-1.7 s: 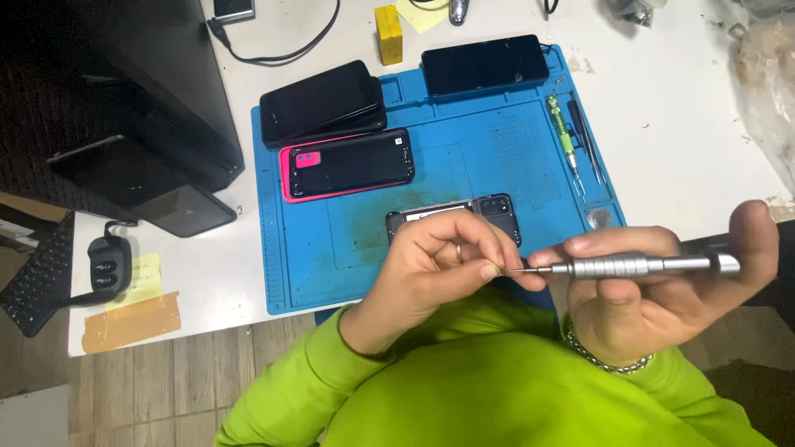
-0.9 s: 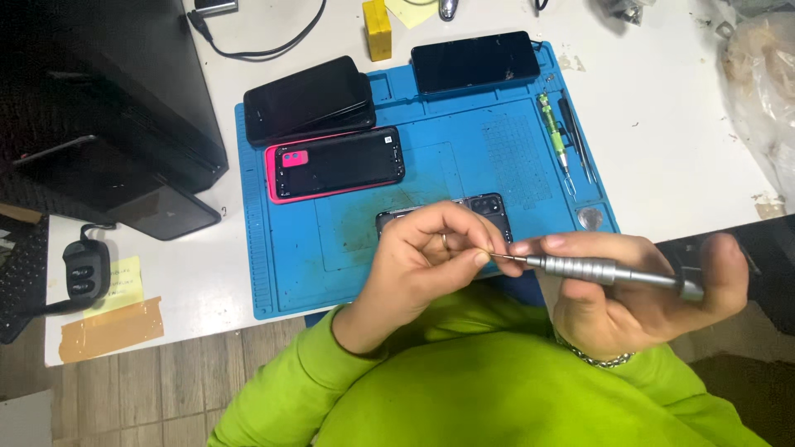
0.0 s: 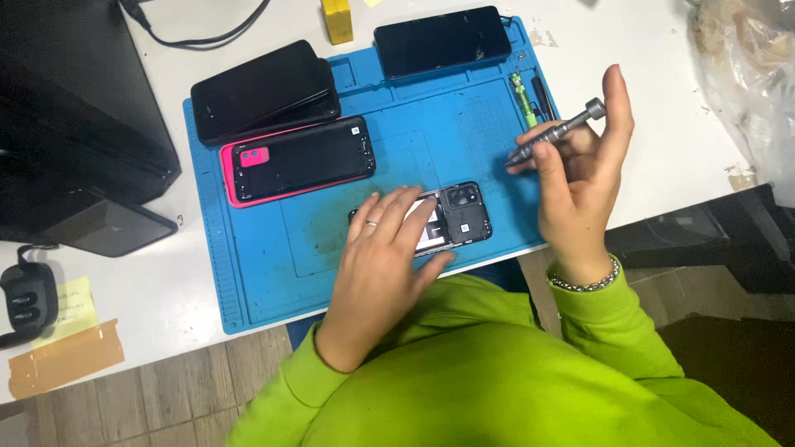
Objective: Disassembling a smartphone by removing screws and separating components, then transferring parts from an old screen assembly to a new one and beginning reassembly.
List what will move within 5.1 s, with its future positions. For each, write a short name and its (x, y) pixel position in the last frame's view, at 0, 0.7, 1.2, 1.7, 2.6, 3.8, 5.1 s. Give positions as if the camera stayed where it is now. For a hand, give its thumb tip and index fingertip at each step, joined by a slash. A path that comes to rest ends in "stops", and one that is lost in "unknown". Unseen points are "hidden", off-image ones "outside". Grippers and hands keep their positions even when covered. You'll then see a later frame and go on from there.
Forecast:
silver precision screwdriver: (553, 134) (523, 159) (485, 163) (476, 167) (463, 160) (451, 165) (457, 166)
left hand: (450, 253)/(434, 202) (442, 252)/(426, 231) (442, 256)/(423, 240) (441, 257)/(420, 243) (442, 256)/(420, 244) (440, 258)/(418, 246) (447, 261)/(426, 242)
right hand: (540, 141)/(618, 78) (513, 168)/(577, 101) (473, 170)/(514, 108) (464, 177)/(499, 112) (457, 175)/(473, 111) (447, 179)/(444, 115) (452, 186)/(455, 117)

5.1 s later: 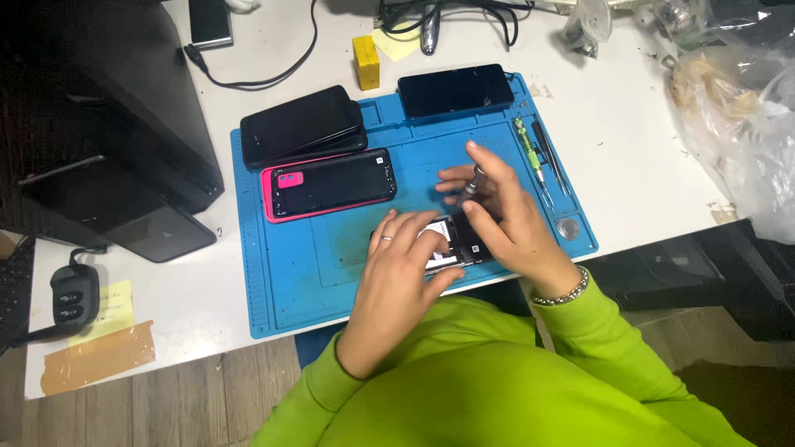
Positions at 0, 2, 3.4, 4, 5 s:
silver precision screwdriver: (472, 186) (531, 155) (489, 183) stops
black smartphone under repair: (437, 245) (428, 242) (389, 198) (474, 191) (501, 174)
black phone back cover: (333, 184) (333, 184) (333, 184) (333, 184) (392, 184)
right hand: (467, 203)/(471, 146) (529, 176)/(540, 116) (513, 200)/(513, 181) (447, 258)/(475, 175) (513, 249)/(485, 176)

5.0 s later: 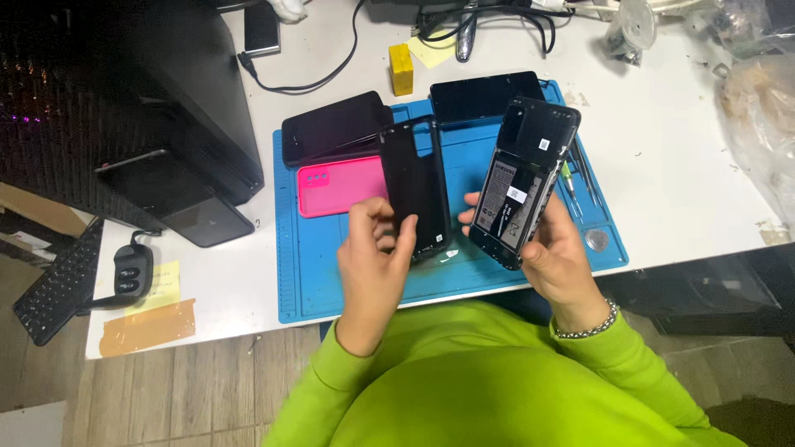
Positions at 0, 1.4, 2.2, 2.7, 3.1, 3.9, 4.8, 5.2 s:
black smartphone under repair: (524, 181) (455, 224) (467, 231) (465, 238) (464, 257) (453, 245) (430, 261) (460, 253)
black phone back cover: (416, 186) (432, 224) (457, 229) (457, 236) (457, 255) (445, 242) (423, 258) (455, 249)
left hand: (406, 222)/(387, 207) (483, 264)/(421, 175) (458, 260)/(478, 197) (435, 256)/(458, 225) (455, 270)/(459, 242) (425, 261)/(421, 233) (440, 270)/(438, 249) (427, 276)/(433, 255)
right hand: (528, 255)/(507, 183) (458, 280)/(461, 256) (459, 256)/(483, 174) (467, 257)/(475, 227) (471, 265)/(469, 239) (490, 246)/(482, 227) (448, 258)/(446, 240) (473, 260)/(479, 212)

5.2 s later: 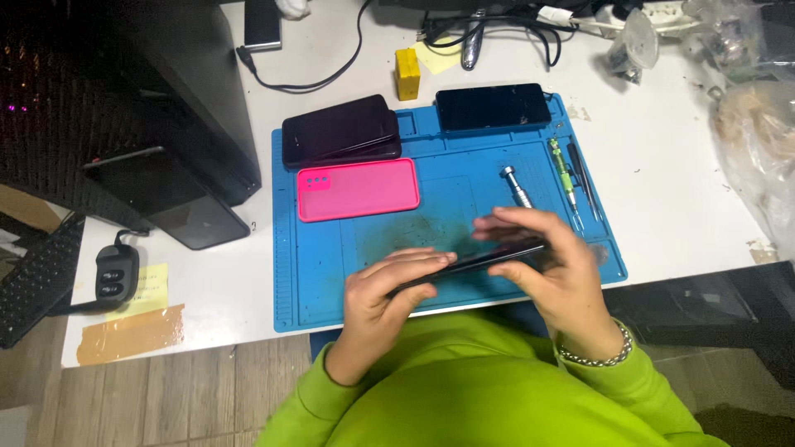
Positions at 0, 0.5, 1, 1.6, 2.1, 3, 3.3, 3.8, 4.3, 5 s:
black smartphone under repair: (470, 263) (483, 271) (447, 258) (453, 266) (460, 258) (506, 216) (496, 221) (436, 274) (453, 269) (474, 264)
black phone back cover: (470, 261) (483, 266) (447, 253) (453, 262) (460, 253) hidden hidden hidden hidden hidden
pink phone case: (358, 190) (358, 190) (358, 190) (358, 190) (358, 190) (348, 214) (342, 222) (408, 230) (422, 241) (475, 251)
left hand: (441, 288)/(447, 266) (447, 278)/(457, 254) (459, 274)/(408, 210) (452, 278)/(450, 264) (439, 270)/(439, 255) (341, 241)/(349, 230) (348, 240)/(330, 229) (390, 270)/(379, 193) (456, 279)/(437, 217) (464, 277)/(469, 252)
right hand: (486, 271)/(494, 223) (502, 287)/(501, 253) (484, 271)/(466, 247) (483, 265)/(473, 254) (477, 268)/(493, 213) (530, 227)/(514, 213) (518, 237)/(502, 221) (455, 289)/(437, 266) (468, 290)/(459, 272) (515, 263)/(507, 236)

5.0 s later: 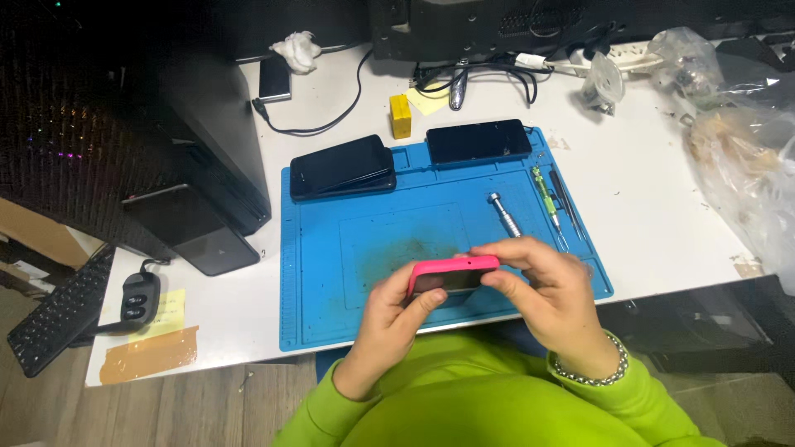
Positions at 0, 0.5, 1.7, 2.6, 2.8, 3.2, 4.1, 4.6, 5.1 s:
black smartphone under repair: (452, 278) (413, 245) (432, 282) (370, 218) (372, 219) (363, 213) (331, 214) (381, 214) (363, 218)
pink phone case: (452, 266) (410, 241) (433, 281) (372, 223) (374, 224) (365, 218) (328, 211) (384, 220) (364, 222)
left hand: (444, 291)/(450, 268) (428, 283)/(415, 243) (436, 321)/(434, 273) (362, 255)/(364, 203) (368, 251)/(366, 210) (363, 243)/(354, 212) (454, 179)/(456, 146) (383, 223)/(377, 199) (374, 268)/(359, 217)
right hand: (485, 275)/(478, 251) (451, 299)/(439, 269) (488, 266)/(470, 255) (500, 251)/(467, 239) (498, 255)/(466, 243) (492, 258)/(464, 252) (489, 272)/(478, 264) (497, 269)/(493, 254) (476, 174)/(461, 126)

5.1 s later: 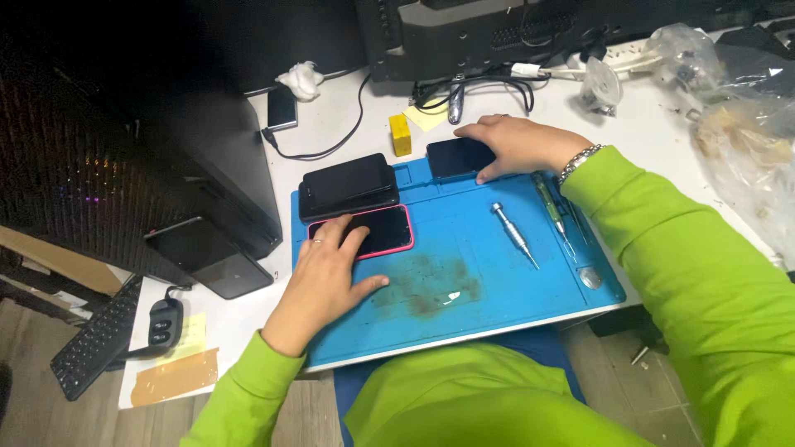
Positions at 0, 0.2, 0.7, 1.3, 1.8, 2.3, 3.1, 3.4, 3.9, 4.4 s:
black smartphone under repair: (370, 232) (368, 233) (377, 235) (475, 155) stops
pink phone case: (371, 236) (369, 237) (379, 239) (478, 159) stops
blue-backed smartphone: (470, 155) (475, 143) (565, 170) (614, 200) (615, 200) (594, 201) (482, 270) (458, 282) (421, 296) (385, 285)
black smartphone with glossy screen: (347, 181) (347, 181) (351, 167) (347, 165) (347, 165) (361, 171) (348, 179) stops
black phone body: (365, 202) (365, 202) (371, 188) (323, 200) (323, 200) (369, 191) (338, 205) stops
left hand: (384, 280)/(368, 231) (380, 264)/(358, 215) (387, 264)/(359, 220) (477, 188)/(462, 139) (450, 172)/(440, 155) (365, 193)/(361, 148) (471, 309)/(481, 286) (430, 297)/(463, 283) (406, 280)/(433, 279) (367, 263)/(410, 271)
right hand: (480, 182)/(462, 136) (484, 181)/(467, 119) (546, 217)/(563, 128) (567, 224)/(640, 158) (565, 226)/(635, 158) (560, 228)/(615, 163) (510, 275)/(490, 243) (481, 328)/(472, 270) (455, 326)/(433, 293) (586, 277)/(593, 268)

